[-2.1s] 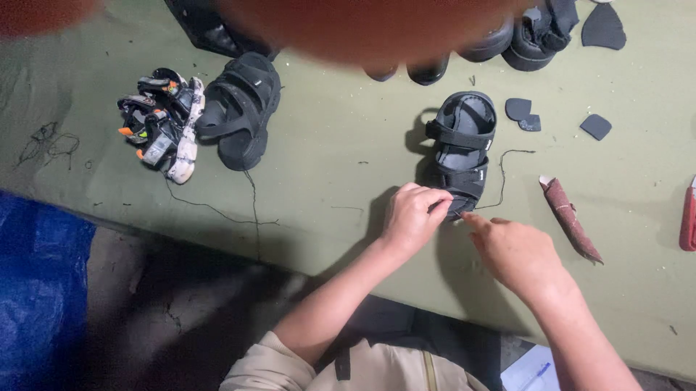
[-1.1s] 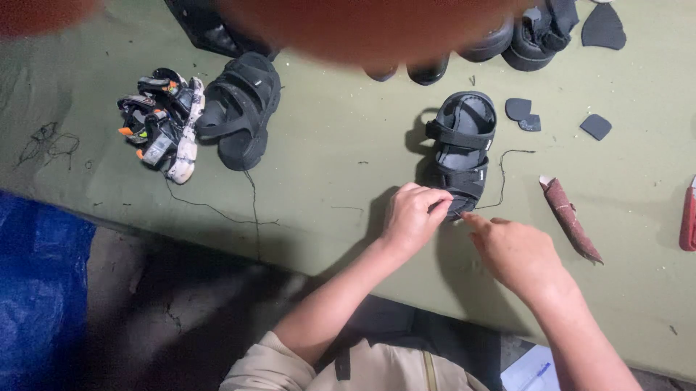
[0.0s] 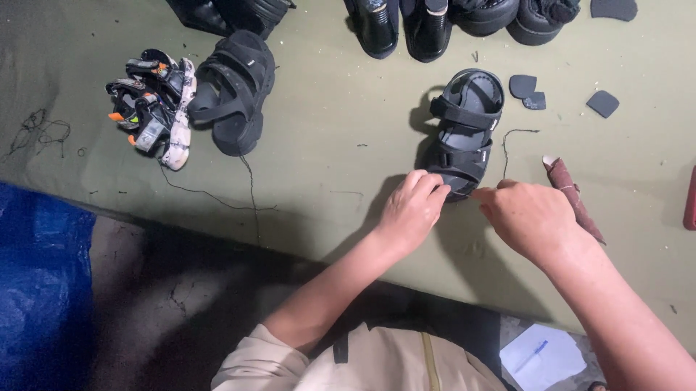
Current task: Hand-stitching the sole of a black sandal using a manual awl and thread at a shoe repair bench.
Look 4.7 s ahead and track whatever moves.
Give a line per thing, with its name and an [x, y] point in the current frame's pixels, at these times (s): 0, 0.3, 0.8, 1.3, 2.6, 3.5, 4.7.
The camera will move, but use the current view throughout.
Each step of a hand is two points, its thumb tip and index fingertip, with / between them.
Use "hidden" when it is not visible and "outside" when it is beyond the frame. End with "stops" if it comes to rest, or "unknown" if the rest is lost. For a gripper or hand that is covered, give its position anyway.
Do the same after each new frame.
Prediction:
wooden-handled awl: [468, 195] [466, 195] hidden hidden [474, 188] [516, 211] [470, 202]
black stitching thread: [506, 161] [506, 161] [506, 161] [506, 161] [506, 161] [500, 177] [518, 171]
right hand: [490, 205]/[481, 203] [488, 203]/[484, 207] [485, 208]/[484, 213] [486, 201]/[488, 218] [470, 202]/[474, 195] [492, 222]/[497, 226] [496, 219]/[483, 208]

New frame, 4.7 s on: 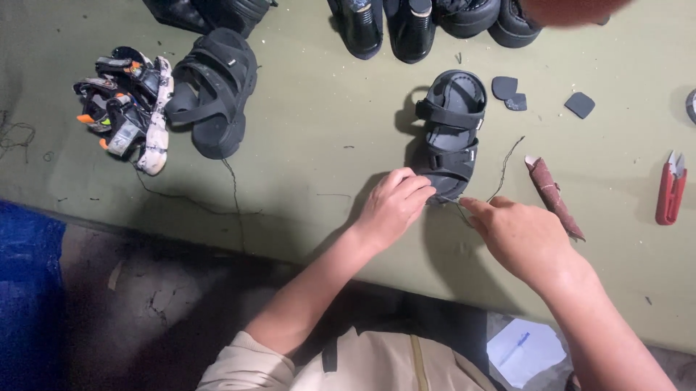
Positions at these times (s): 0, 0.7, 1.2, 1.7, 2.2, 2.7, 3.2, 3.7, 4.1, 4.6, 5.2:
wooden-handled awl: [457, 202] [455, 197] [451, 198] [458, 196] [458, 198] [457, 197] [454, 198] [515, 193] [467, 182] [487, 205] [532, 254]
right hand: [483, 218]/[470, 208] [483, 218]/[470, 207] [479, 213]/[471, 210] [483, 207]/[476, 206] [492, 211]/[475, 211] [490, 208]/[473, 207] [484, 205]/[477, 209] [467, 199]/[473, 211] [491, 194]/[479, 186] [488, 219]/[472, 198] [524, 223]/[501, 213]

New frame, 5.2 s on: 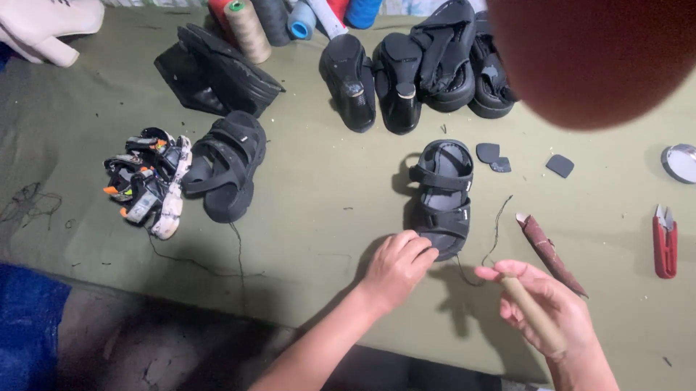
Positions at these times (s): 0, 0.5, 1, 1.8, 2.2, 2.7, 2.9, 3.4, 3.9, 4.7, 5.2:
wooden-handled awl: [531, 313] [506, 285] [509, 288] [504, 252] [504, 250] [502, 250] [501, 251] [508, 255] [510, 256] [519, 259] [504, 262]
right hand: [519, 280]/[495, 271] [511, 276]/[491, 261] [487, 281]/[484, 261] [468, 253]/[480, 241] [468, 250]/[478, 238] [468, 251]/[477, 239] [467, 252]/[476, 241] [470, 253]/[477, 244] [473, 254]/[479, 244] [482, 254]/[482, 250] [471, 260]/[473, 248]

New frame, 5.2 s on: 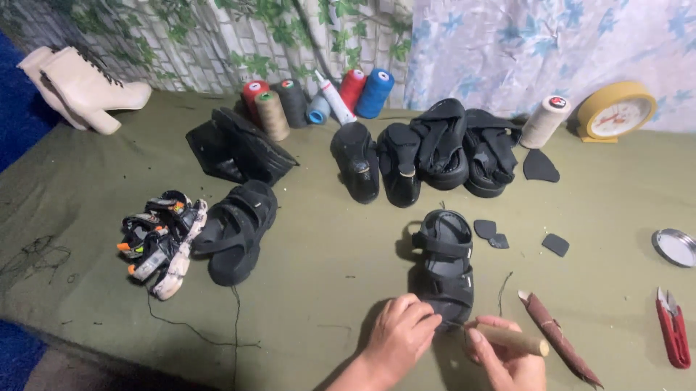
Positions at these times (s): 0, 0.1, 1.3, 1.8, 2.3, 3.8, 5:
black strapped sandal with grey insole: [445, 267] [443, 265] [444, 266] [430, 290] [424, 305] [442, 268] [444, 269]
wooden-handled awl: [508, 338] [504, 338] [499, 339] [471, 317] [467, 339] [516, 339] [510, 338]
left hand: [430, 322]/[438, 318] [430, 321]/[436, 316] [428, 319]/[434, 316] [435, 317]/[421, 334] [430, 323]/[426, 330] [430, 319]/[434, 325] [426, 323]/[437, 321]
right hand: [474, 334]/[476, 322] [469, 334]/[473, 324] [466, 336]/[461, 333] [452, 317]/[466, 344] [453, 338]/[446, 332] [481, 333]/[483, 324] [475, 333]/[477, 325]

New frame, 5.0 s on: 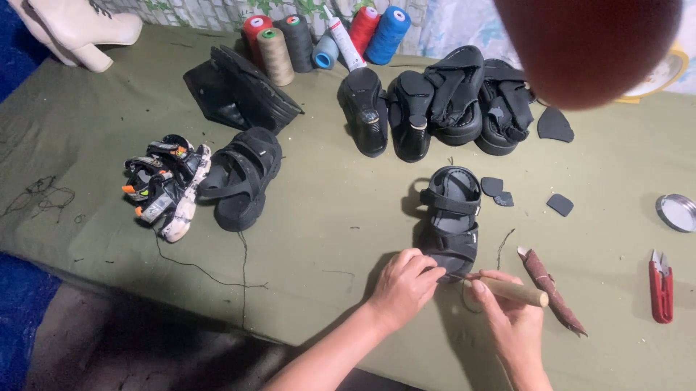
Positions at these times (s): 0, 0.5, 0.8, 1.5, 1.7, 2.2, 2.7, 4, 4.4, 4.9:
wooden-handled awl: [510, 290] [509, 294] [510, 294] [512, 295] [516, 299] [498, 296] [498, 298] [470, 291] [494, 309] [495, 300]
left hand: [430, 274]/[440, 272] [431, 276]/[438, 273] [423, 277]/[431, 261] [425, 272]/[432, 271] [424, 273]/[432, 270] [428, 268]/[433, 271] [427, 267]/[433, 271] [429, 271]/[426, 277] [424, 275]/[424, 254] [426, 266]/[414, 243]
right hand: [477, 284]/[479, 277] [476, 288]/[479, 281] [478, 287]/[480, 280] [480, 289]/[484, 278] [480, 290]/[483, 281] [466, 289]/[467, 280] [465, 290]/[468, 279] [448, 288]/[451, 298] [461, 296]/[462, 290] [459, 286]/[464, 280]

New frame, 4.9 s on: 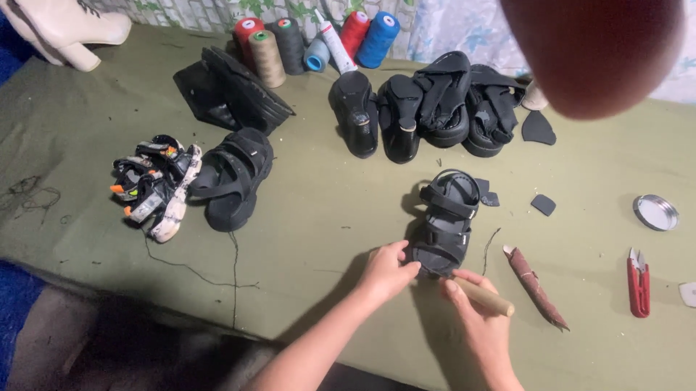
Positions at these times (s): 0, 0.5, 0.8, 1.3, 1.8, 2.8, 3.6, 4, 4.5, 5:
black strapped sandal with grey insole: [446, 223] [445, 221] [451, 223] [455, 237] [455, 299] [443, 301] [449, 312] [454, 313] stops
wooden-handled awl: [482, 295] [473, 299] [462, 304] [527, 308] [543, 325] [475, 308] [501, 308] [505, 294] [479, 293] [477, 292]
left hand: [415, 264]/[404, 242] [418, 257]/[404, 234] [411, 252]/[406, 226] [393, 243]/[399, 221] [418, 254]/[428, 242] [410, 276]/[414, 257] [412, 267]/[409, 263] [407, 260]/[404, 264] [406, 264]/[407, 269] [407, 263]/[409, 265]
right hand: [447, 283]/[452, 276] [441, 289]/[445, 279] [434, 296]/[436, 283] [494, 289]/[497, 276] [514, 308]/[510, 287] [456, 295]/[456, 279] [471, 313]/[480, 274] [504, 305]/[482, 262] [466, 292]/[454, 281] [468, 285]/[453, 278]

